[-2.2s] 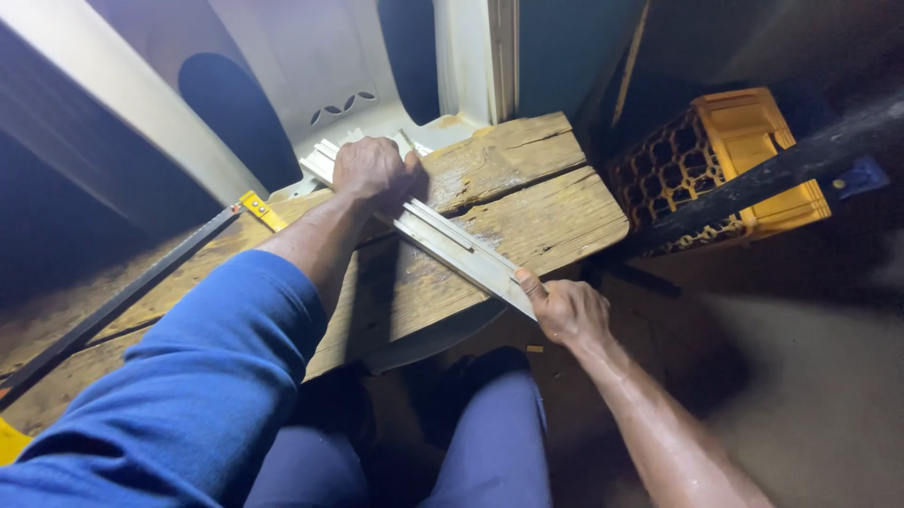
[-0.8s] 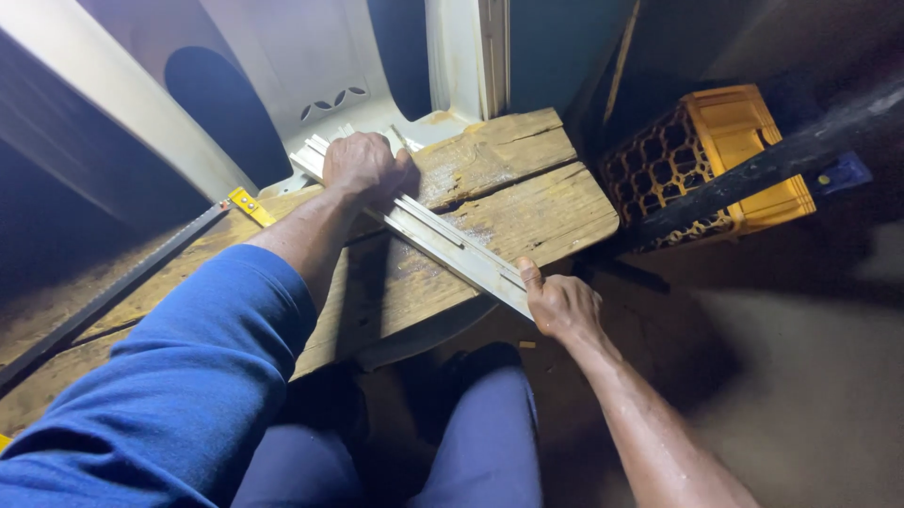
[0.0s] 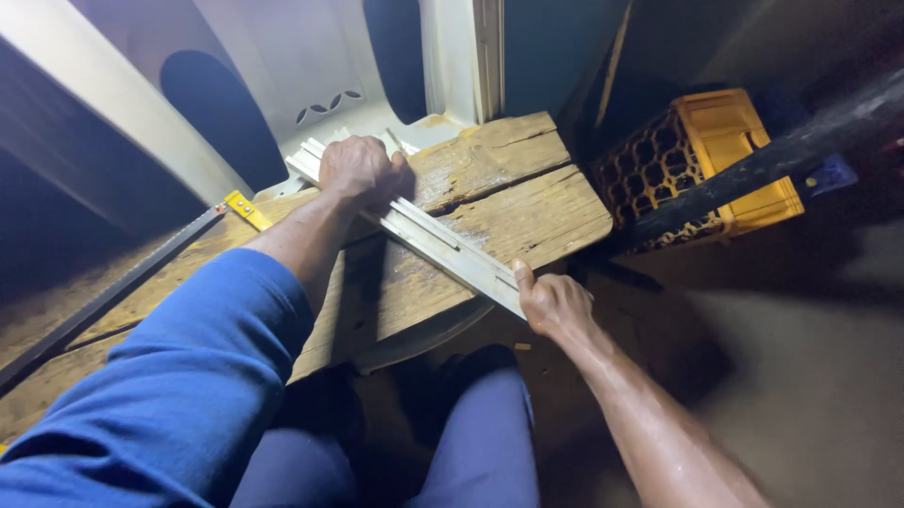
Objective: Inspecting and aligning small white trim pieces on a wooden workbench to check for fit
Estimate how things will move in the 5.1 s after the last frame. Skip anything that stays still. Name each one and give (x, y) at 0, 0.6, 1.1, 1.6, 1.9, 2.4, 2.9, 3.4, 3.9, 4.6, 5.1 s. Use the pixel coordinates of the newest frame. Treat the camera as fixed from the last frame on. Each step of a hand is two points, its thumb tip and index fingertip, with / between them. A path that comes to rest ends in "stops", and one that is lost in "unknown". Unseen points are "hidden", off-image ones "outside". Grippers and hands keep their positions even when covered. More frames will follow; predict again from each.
left hand: (395, 154)/(377, 169) (394, 151)/(379, 165) (412, 162)/(380, 167) (412, 162)/(379, 169) (408, 161)/(379, 167) (407, 161)/(380, 168) (399, 164)/(378, 171) (404, 160)/(382, 169) (407, 165)/(380, 169) (404, 164)/(379, 165) (398, 166)/(381, 167)
right hand: (517, 263)/(540, 300) (520, 271)/(531, 303) (519, 287)/(533, 325) (503, 295)/(520, 334) (502, 296)/(526, 335) (509, 297)/(525, 334) (503, 300)/(527, 334) (506, 294)/(529, 330) (511, 297)/(526, 327) (508, 298)/(526, 329) (500, 296)/(528, 331)

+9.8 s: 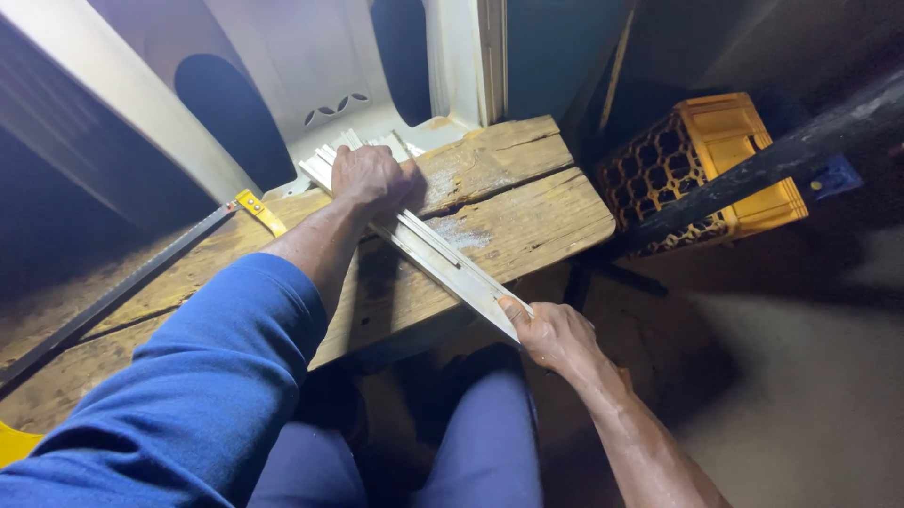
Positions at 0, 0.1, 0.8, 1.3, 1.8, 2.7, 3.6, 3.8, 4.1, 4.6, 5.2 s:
right hand: (506, 299)/(531, 336) (505, 298)/(530, 335) (505, 303)/(525, 333) (505, 296)/(525, 333) (507, 299)/(527, 329) (505, 298)/(526, 331) (506, 293)/(524, 331) (508, 292)/(525, 336) (513, 293)/(520, 324) (509, 293)/(523, 326) (510, 298)/(516, 321)

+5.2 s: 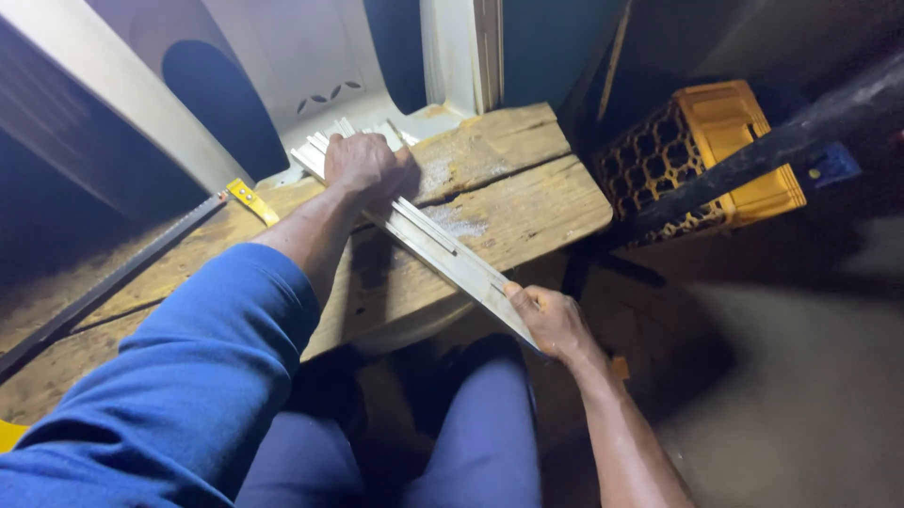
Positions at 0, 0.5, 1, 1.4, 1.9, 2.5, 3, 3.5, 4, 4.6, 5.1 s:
left hand: (388, 153)/(387, 163) (407, 142)/(380, 160) (405, 144)/(379, 163) (406, 144)/(378, 159) (405, 145)/(377, 159) (406, 145)/(380, 160) (406, 143)/(377, 157) (405, 145)/(376, 155) (405, 145)/(380, 158) (401, 143)/(382, 162) (414, 154)/(397, 190)
right hand: (510, 287)/(516, 311) (545, 323)/(544, 316) (548, 325)/(550, 319) (549, 332)/(547, 324) (559, 341)/(567, 311) (554, 343)/(562, 313) (550, 342)/(562, 316) (551, 344)/(558, 322) (590, 325)/(587, 318) (587, 323)/(574, 317) (568, 317)/(558, 308)

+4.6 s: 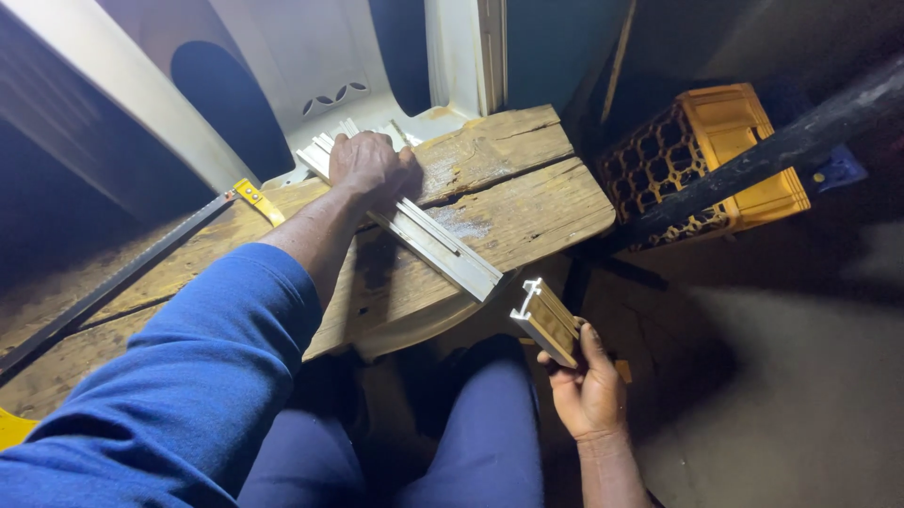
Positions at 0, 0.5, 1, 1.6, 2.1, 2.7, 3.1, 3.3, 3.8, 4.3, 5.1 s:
short white trim piece: (548, 323) (521, 309) (426, 282) (410, 275) (399, 278) (405, 290) (403, 289) (403, 288) (405, 294) (409, 283) (420, 298)
left hand: (405, 147)/(387, 166) (418, 158)/(401, 193) (382, 274)/(388, 269) (361, 265)/(379, 270) (361, 292)/(364, 273) (361, 287)/(366, 274) (351, 285)/(367, 270) (355, 287)/(366, 267) (356, 283)/(365, 270) (361, 287)/(370, 267) (371, 278)/(380, 280)
right hand: (587, 327)/(574, 321) (568, 320)/(559, 311) (467, 281)/(474, 271) (414, 295)/(457, 256) (430, 297)/(451, 266) (436, 304)/(451, 295) (434, 306)/(449, 293) (436, 306)/(454, 289) (433, 305)/(446, 286) (438, 303)/(450, 286) (449, 297)/(454, 314)

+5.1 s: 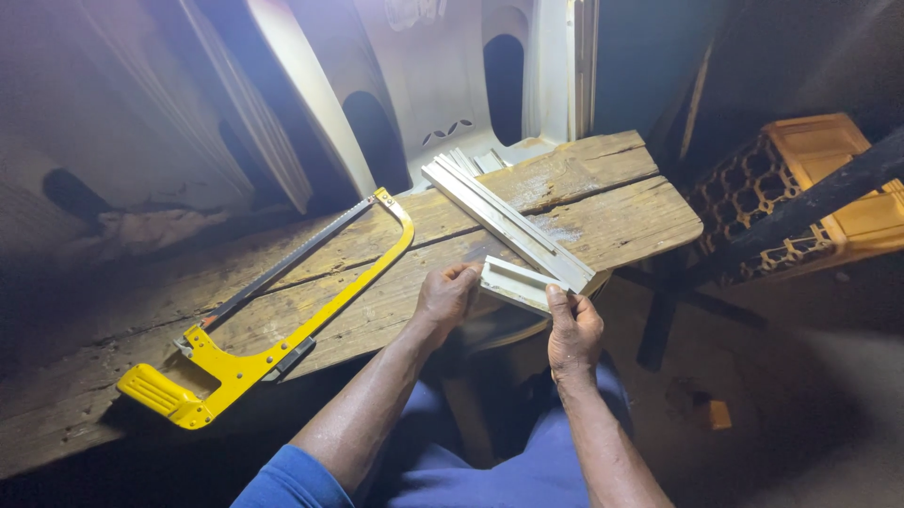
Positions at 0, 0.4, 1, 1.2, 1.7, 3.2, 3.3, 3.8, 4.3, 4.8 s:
short white trim piece: (523, 286) (521, 286) (510, 279) (512, 275) (512, 280) (575, 262) (572, 260) (574, 264) (563, 254) (562, 254)
left hand: (481, 268)/(487, 272) (479, 281)/(488, 272) (466, 259)/(474, 250) (478, 277)/(471, 249) (476, 283)/(474, 253) (518, 285)/(517, 257) (523, 295)/(522, 262) (528, 305)/(522, 255) stops
right hand: (550, 285)/(553, 302) (553, 287)/(554, 303) (554, 302)/(553, 278) (546, 305)/(557, 277) (541, 302)/(557, 281) (575, 293)/(606, 261) (571, 287)/(603, 258) (576, 295)/(599, 262) (566, 288)/(586, 253) (571, 286)/(588, 251)

